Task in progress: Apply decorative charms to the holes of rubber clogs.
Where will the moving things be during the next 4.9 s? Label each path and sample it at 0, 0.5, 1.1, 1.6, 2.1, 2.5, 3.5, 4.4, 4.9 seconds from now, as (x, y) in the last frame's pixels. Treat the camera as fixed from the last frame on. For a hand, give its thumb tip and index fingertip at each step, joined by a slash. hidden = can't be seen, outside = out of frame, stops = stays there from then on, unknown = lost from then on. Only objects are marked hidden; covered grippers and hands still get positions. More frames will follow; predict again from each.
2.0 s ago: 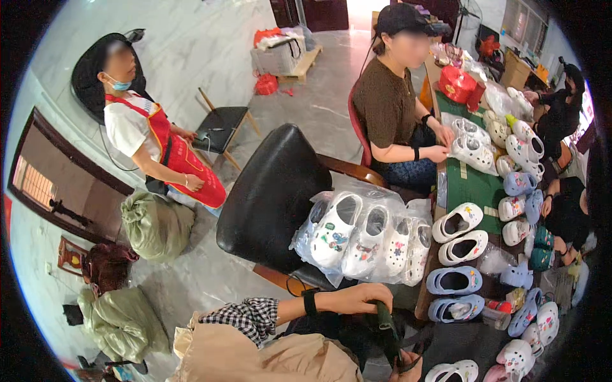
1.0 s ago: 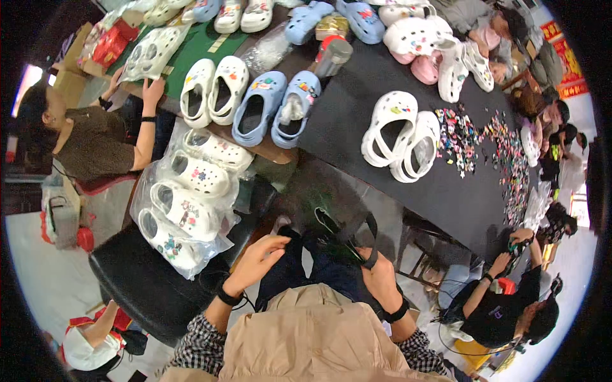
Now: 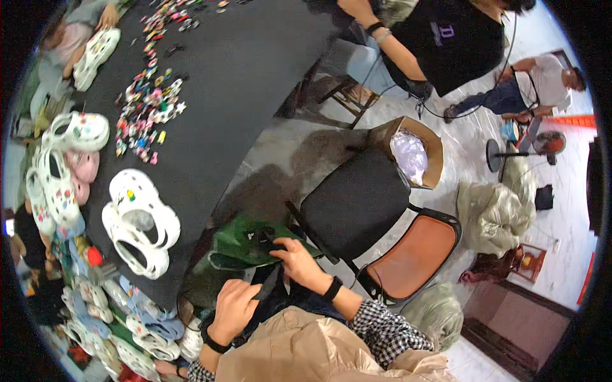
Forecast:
green tote bag with black straps: (247, 246) (268, 230) (272, 229) (263, 215) (271, 221) (280, 226) (469, 358) (450, 345) (477, 319)
left hand: (256, 298)/(260, 288) (255, 278)/(257, 270) (237, 258)/(223, 228) (228, 261)/(227, 244) (249, 271)/(249, 261) (259, 275)/(262, 265) (311, 245)/(325, 234) (418, 326)/(422, 312) (463, 309)/(467, 298)
right hand: (287, 261)/(274, 250) (261, 271)/(248, 255) (226, 266)/(218, 243) (227, 253)/(226, 248) (272, 265)/(273, 241) (274, 260)/(278, 260) outside (434, 362)/(440, 358) (469, 335)/(470, 334)

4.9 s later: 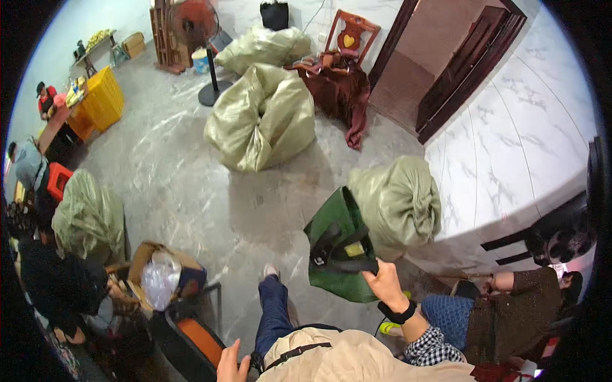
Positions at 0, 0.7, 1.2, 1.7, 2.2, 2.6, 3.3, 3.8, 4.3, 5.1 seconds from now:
green tote bag with black straps: (340, 248) (340, 137) (354, 87) (346, 57) (346, 62) (362, 63) (345, 55) (346, 52) (343, 46) hidden
brown and maroon satin cloth: (337, 91) (337, 91) (337, 91) (337, 91) (337, 91) (328, 71) (324, 87) (326, 67) (323, 58) (323, 58)
left hand: (247, 360)/(237, 344) (351, 137)/(343, 115) (344, 73)/(346, 61) (342, 47)/(338, 51) (360, 57)/(360, 59) (328, 60)/(318, 53) (340, 80)/(340, 77) (342, 69)/(338, 66) (338, 65)/(334, 65) (363, 109)/(353, 116)
right hand: (365, 272)/(368, 263) (360, 168)/(360, 160) (381, 95)/(379, 93) (369, 52)/(365, 54) (365, 69)/(360, 66) (381, 65)/(380, 67) (356, 53)/(355, 53) (358, 54)/(362, 49) (344, 67)/(339, 64) (351, 105)/(347, 110)

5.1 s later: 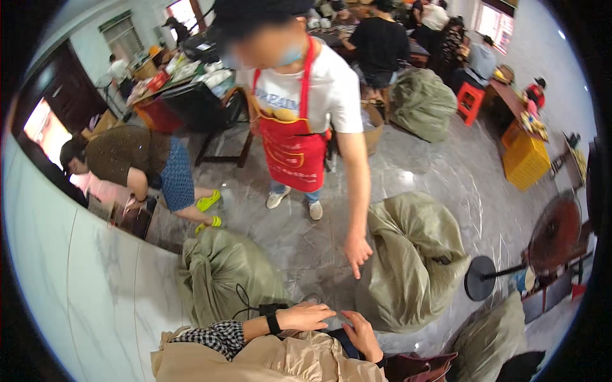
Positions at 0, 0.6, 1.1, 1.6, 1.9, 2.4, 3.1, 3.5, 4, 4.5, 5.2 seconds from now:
left hand: (326, 326)/(334, 314) (310, 262)/(311, 249) (289, 224)/(288, 216) (266, 198)/(266, 196) (246, 180)/(248, 177) (229, 132)/(234, 130) (242, 67)/(246, 65) (240, 65)/(243, 63) (255, 57)/(259, 58) (272, 41)/(273, 41) (279, 40)/(282, 43)
right hand: (345, 325)/(345, 314) (307, 236)/(299, 229) (277, 205)/(269, 203) (250, 181)/(245, 181) (229, 158)/(226, 158) (239, 103)/(237, 104) (235, 45)/(232, 45) (243, 40)/(242, 40) (273, 44)/(272, 45) (287, 41)/(286, 41) (298, 37)/(297, 38)

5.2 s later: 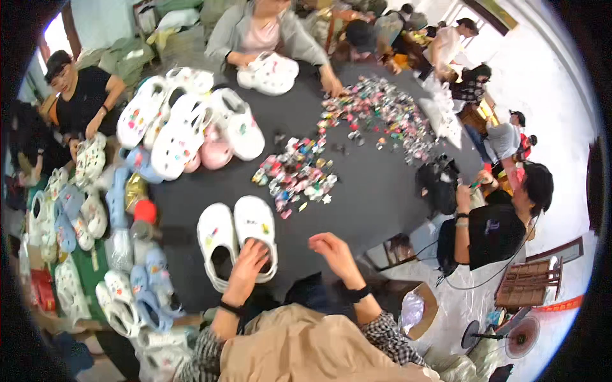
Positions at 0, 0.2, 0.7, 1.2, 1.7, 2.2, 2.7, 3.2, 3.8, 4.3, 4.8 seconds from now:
small yellow charm: (302, 206) (302, 206) (299, 214) (295, 223) (276, 221) (279, 215) (275, 224) (270, 222) (260, 217) stops
left hand: (254, 254)/(255, 241) (257, 266)/(248, 247) (270, 254)/(255, 247) (260, 262)/(253, 251) (246, 256)/(249, 246) (233, 260)/(238, 250) (249, 250)/(252, 240) (249, 248)/(253, 239) (255, 235)/(257, 233) (255, 236)/(259, 230) (257, 232)/(260, 225)
right hand: (318, 243)/(313, 240) (306, 220)/(301, 215) (301, 213)/(300, 209) (299, 222)/(300, 219) (276, 215)/(275, 215) (281, 212)/(278, 209) (276, 217)/(273, 215) (273, 218)/(270, 217) (264, 217)/(263, 214) stops

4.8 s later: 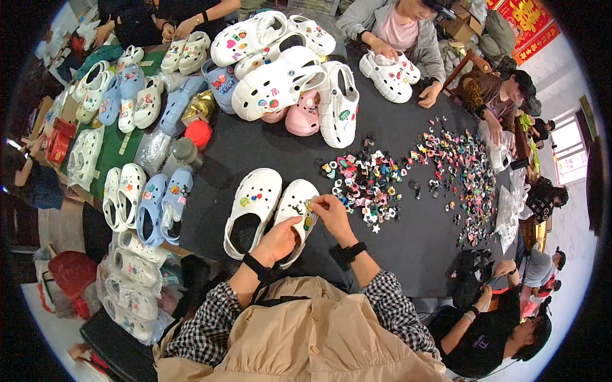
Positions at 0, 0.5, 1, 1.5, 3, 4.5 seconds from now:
white clog with plastic stuffing: (296, 216) (296, 216) (296, 216) (296, 215) (291, 228) (291, 228)
small pink charm: hidden hidden hidden hidden (331, 220) (289, 200)
left hand: (300, 218)/(306, 213) (300, 217)/(307, 209) (299, 222)/(307, 213) (297, 221)/(306, 214) (251, 227)/(261, 220) (267, 210)/(265, 200)
right hand: (311, 205)/(315, 203) (313, 205)/(316, 205) (308, 208)/(313, 206) (306, 208)/(313, 190) (329, 224)/(332, 216) (293, 202)/(289, 193)

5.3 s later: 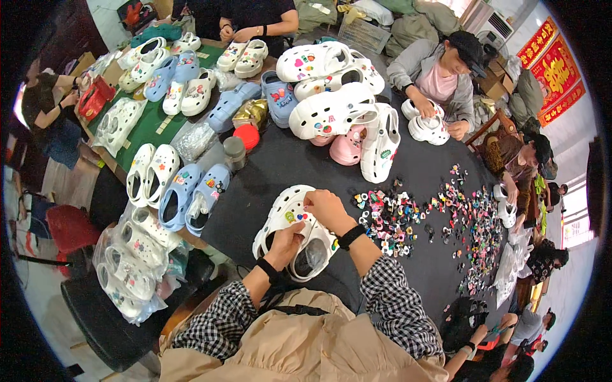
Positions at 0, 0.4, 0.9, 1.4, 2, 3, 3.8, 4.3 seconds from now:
white clog with colorful charms: (285, 219) (281, 219) (286, 221) (284, 221) (282, 217) (283, 218) (284, 219) (275, 211)
left hand: (301, 223)/(302, 218) (304, 225)/(302, 213) (309, 224)/(311, 217) (306, 223)/(309, 218) (298, 217)/(304, 221) (290, 255)/(283, 243) (295, 250)/(287, 245) (280, 243)/(272, 240)
right hand: (307, 207)/(309, 205) (306, 210)/(309, 207) (314, 209)/(312, 176) (311, 213)/(309, 187) (309, 207)/(313, 181) (325, 260)/(334, 248) (328, 253)/(333, 242) (326, 258)/(332, 246)

